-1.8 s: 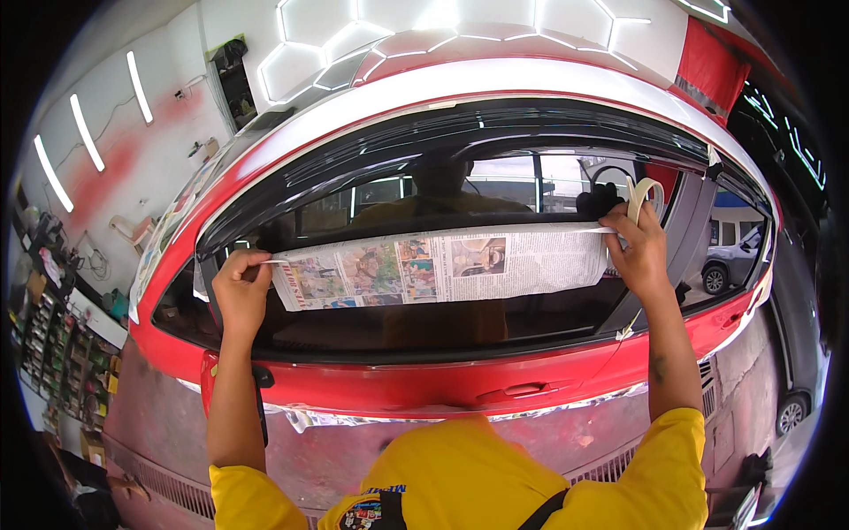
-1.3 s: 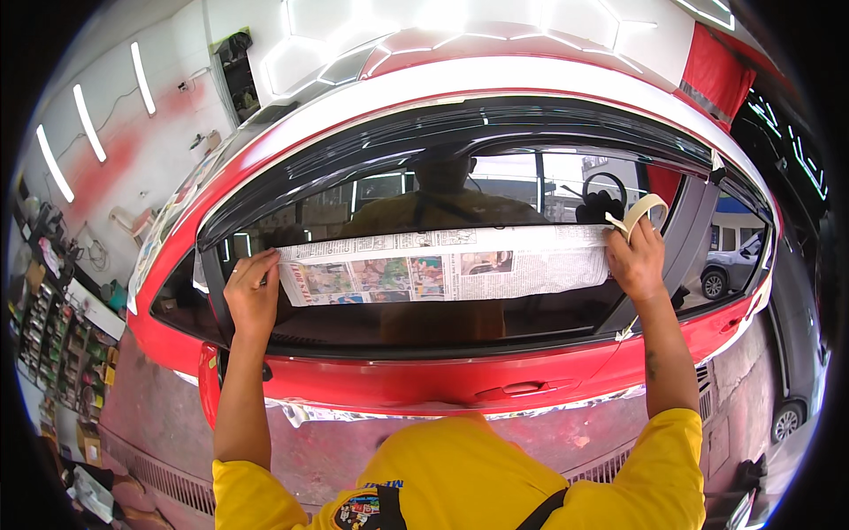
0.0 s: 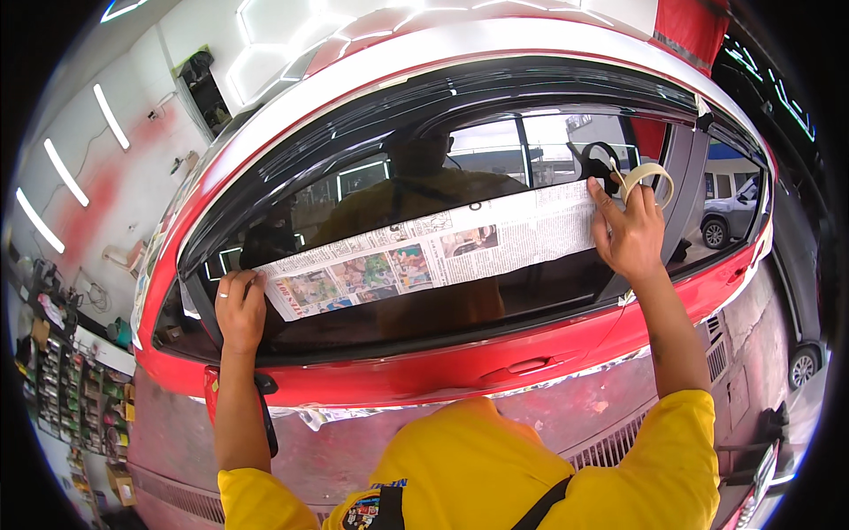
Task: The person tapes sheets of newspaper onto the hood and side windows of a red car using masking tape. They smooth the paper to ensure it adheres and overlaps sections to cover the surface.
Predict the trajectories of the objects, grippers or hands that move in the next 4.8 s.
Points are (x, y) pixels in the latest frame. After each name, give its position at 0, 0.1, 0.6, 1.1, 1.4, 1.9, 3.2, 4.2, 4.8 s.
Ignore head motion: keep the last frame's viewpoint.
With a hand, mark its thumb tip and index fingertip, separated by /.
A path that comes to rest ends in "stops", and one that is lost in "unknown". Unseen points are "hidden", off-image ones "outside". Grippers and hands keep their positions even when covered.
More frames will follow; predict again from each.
long newspaper strip: (427, 250) (431, 249) (433, 241) (437, 237) (433, 243) (442, 240) (388, 258) (467, 225) (511, 280)
masking tape roll: (647, 185) (649, 198) (643, 215) (645, 219) (653, 237) (530, 227) (412, 177) (406, 176) (544, 378)
left hand: (257, 284)/(259, 274) (259, 290)/(258, 277) (444, 251)/(410, 208) (430, 255)/(408, 214) (423, 257)/(410, 212) (418, 256)/(406, 212) (319, 288)/(288, 245) (335, 251)/(334, 244) (466, 352)/(492, 349)
right hand: (596, 216)/(593, 178) (576, 228)/(593, 178) (559, 228)/(599, 176) (561, 227)/(601, 175) (575, 223)/(625, 182) (455, 242)/(474, 191) (407, 236)/(403, 225) (387, 238)/(384, 229) (509, 406)/(489, 405)

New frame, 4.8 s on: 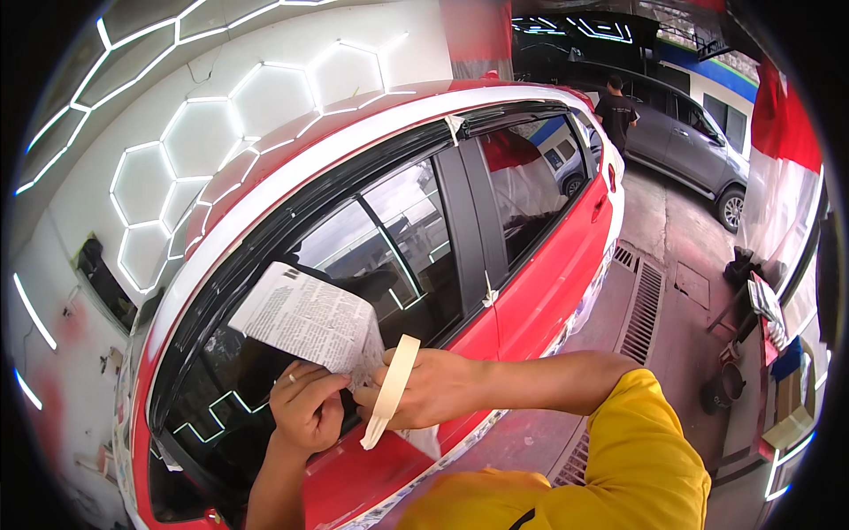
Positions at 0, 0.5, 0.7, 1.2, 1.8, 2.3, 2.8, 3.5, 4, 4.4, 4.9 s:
long newspaper strip: (332, 334) (548, 306) (557, 356) (487, 332) (318, 338) (322, 334) (296, 343) (297, 349) (297, 349) (297, 349) (301, 342)
masking tape roll: (395, 380) (525, 304) (542, 299) (477, 240) (334, 256) (402, 202) (286, 300) (277, 305) (280, 312) (292, 311) (295, 310)
left hand: (331, 387)/(341, 376) (486, 394)/(472, 372) (487, 388)/(474, 368) (461, 381)/(451, 376) (325, 345)/(293, 326) (327, 334)/(301, 313) (311, 351)/(279, 337) (288, 353)/(271, 342) (254, 354)/(247, 357) (188, 412)/(185, 411) (196, 392)/(196, 392)
right hand: (386, 410)/(368, 414) (529, 345)/(522, 338) (546, 345)/(542, 338) (486, 312)/(486, 297) (319, 313)/(330, 299) (382, 256)/(392, 225) (306, 326)/(290, 326) (297, 330)/(285, 327) (299, 339)/(293, 323) (304, 340)/(310, 316) (308, 325)/(308, 308)

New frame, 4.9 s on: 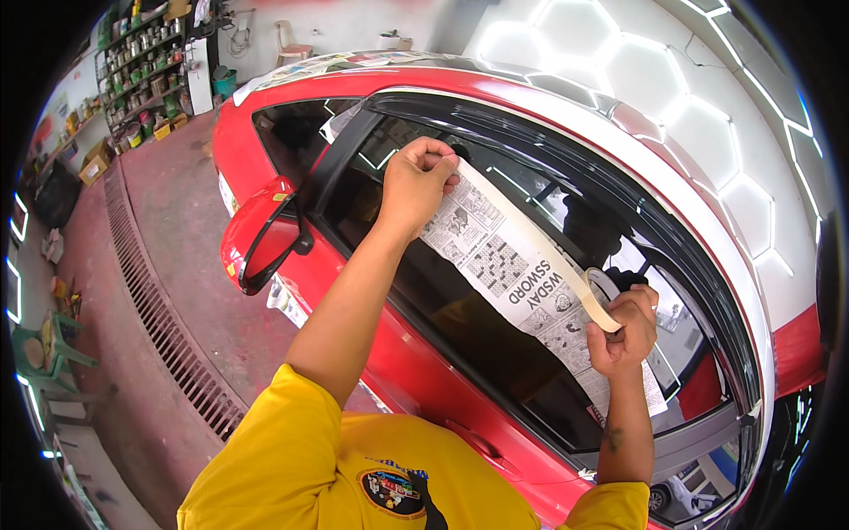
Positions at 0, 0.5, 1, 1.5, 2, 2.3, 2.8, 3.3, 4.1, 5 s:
long newspaper strip: (550, 298) (555, 300) (552, 299) (553, 303) (556, 306) (557, 307) (562, 320) (551, 317) (547, 307) (545, 302)
masking tape roll: (604, 299) (616, 305) (602, 305) (599, 306) (635, 331) hidden hidden hidden hidden hidden
left hand: (453, 158)/(453, 157) (452, 150)/(455, 146) (454, 159)/(452, 151) (468, 192)/(433, 158) (521, 237)/(454, 155) (522, 236)/(455, 153) (529, 249)/(492, 171) (528, 251)/(476, 169) (568, 324)/(570, 285) (570, 338)/(589, 317)
right hand: (587, 319)/(608, 317) (609, 312)/(619, 309) (602, 320)/(611, 323) (599, 321)/(608, 323) (625, 340)/(637, 307) (624, 342)/(615, 309) (627, 336)/(621, 307) (628, 355)/(624, 328) (631, 353)/(630, 321) (617, 357)/(614, 321)

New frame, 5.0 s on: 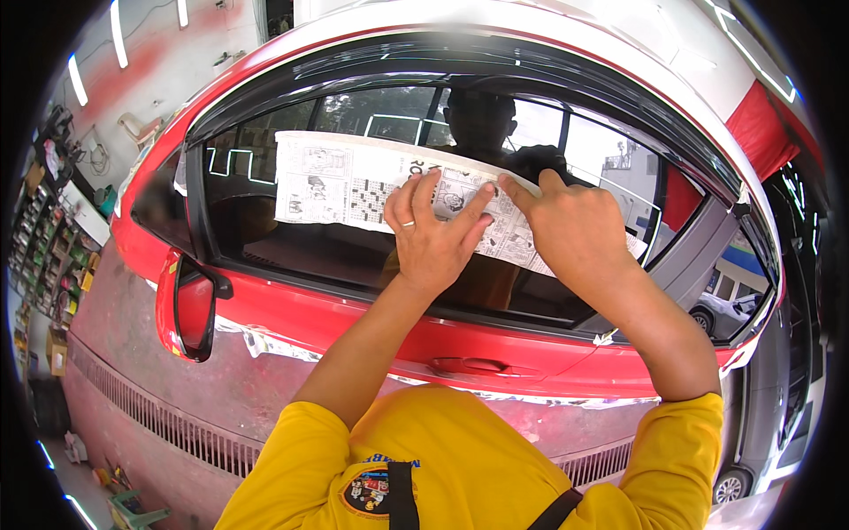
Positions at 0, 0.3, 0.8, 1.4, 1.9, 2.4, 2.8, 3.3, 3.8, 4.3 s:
long newspaper strip: (454, 201) (456, 202) (489, 220) (507, 220) (523, 223) (492, 213) (449, 205) (470, 206) (484, 239) outside
masking tape roll: hidden hidden hidden hidden hidden (687, 347) (656, 408) (611, 451) outside outside
left hand: (485, 221)/(487, 190) (408, 188)/(353, 137) (513, 230)/(479, 157) (515, 224)/(500, 163) (607, 274)/(631, 232) (610, 286)/(634, 231) (264, 153)/(245, 158) (280, 139)/(280, 142) (194, 192)/(192, 194) outside
right hand: (542, 213)/(514, 178) (546, 217)/(518, 181) (619, 289)/(614, 270) (674, 283)/(663, 256) (674, 273)/(665, 253) (699, 346)/(698, 336) (675, 409)/(677, 400) (631, 457)/(638, 446) outside/(567, 528) outside

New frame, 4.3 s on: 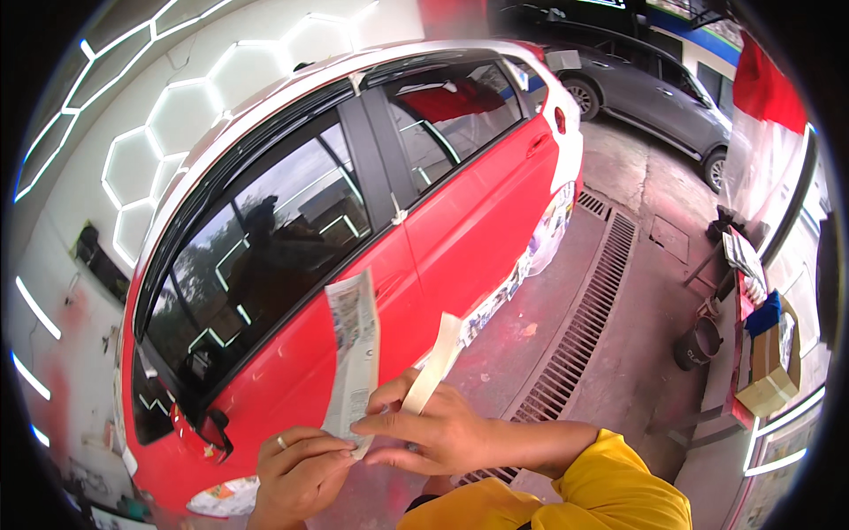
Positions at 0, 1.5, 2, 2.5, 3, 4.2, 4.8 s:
long newspaper strip: (353, 355) outside outside hidden (87, 487) (72, 372) (82, 328)
masking tape roll: (424, 384) (128, 528) (100, 499) (88, 494) (83, 466) (74, 360) (88, 324)
left hand: (350, 452)/(343, 458) outside (115, 526)/(112, 524) unknown
right hand: (372, 455)/(360, 434) outside unknown

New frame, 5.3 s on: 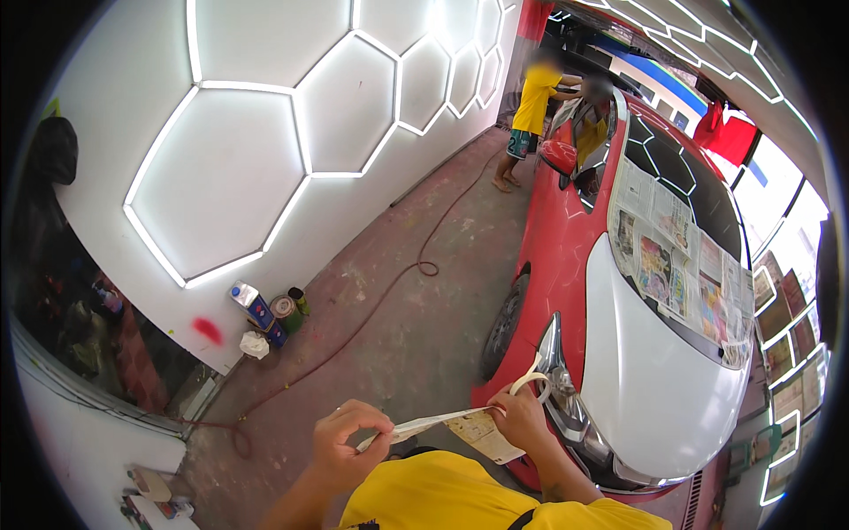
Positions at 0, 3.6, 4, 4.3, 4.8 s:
long newspaper strip: (462, 417) (750, 402) (752, 342) (729, 332) (707, 333)
masking tape roll: (529, 388) (739, 430) (735, 411) (727, 397) (730, 362)
left hand: (382, 432)/(382, 428) (745, 405)/(746, 398) (755, 325)/(751, 317) (718, 316)/(708, 309) (685, 319)/(677, 311)
right hand: (490, 411)/(492, 406) (723, 420)/(736, 405) (724, 402)/(736, 390) (734, 383)/(731, 381) (726, 364)/(729, 358)

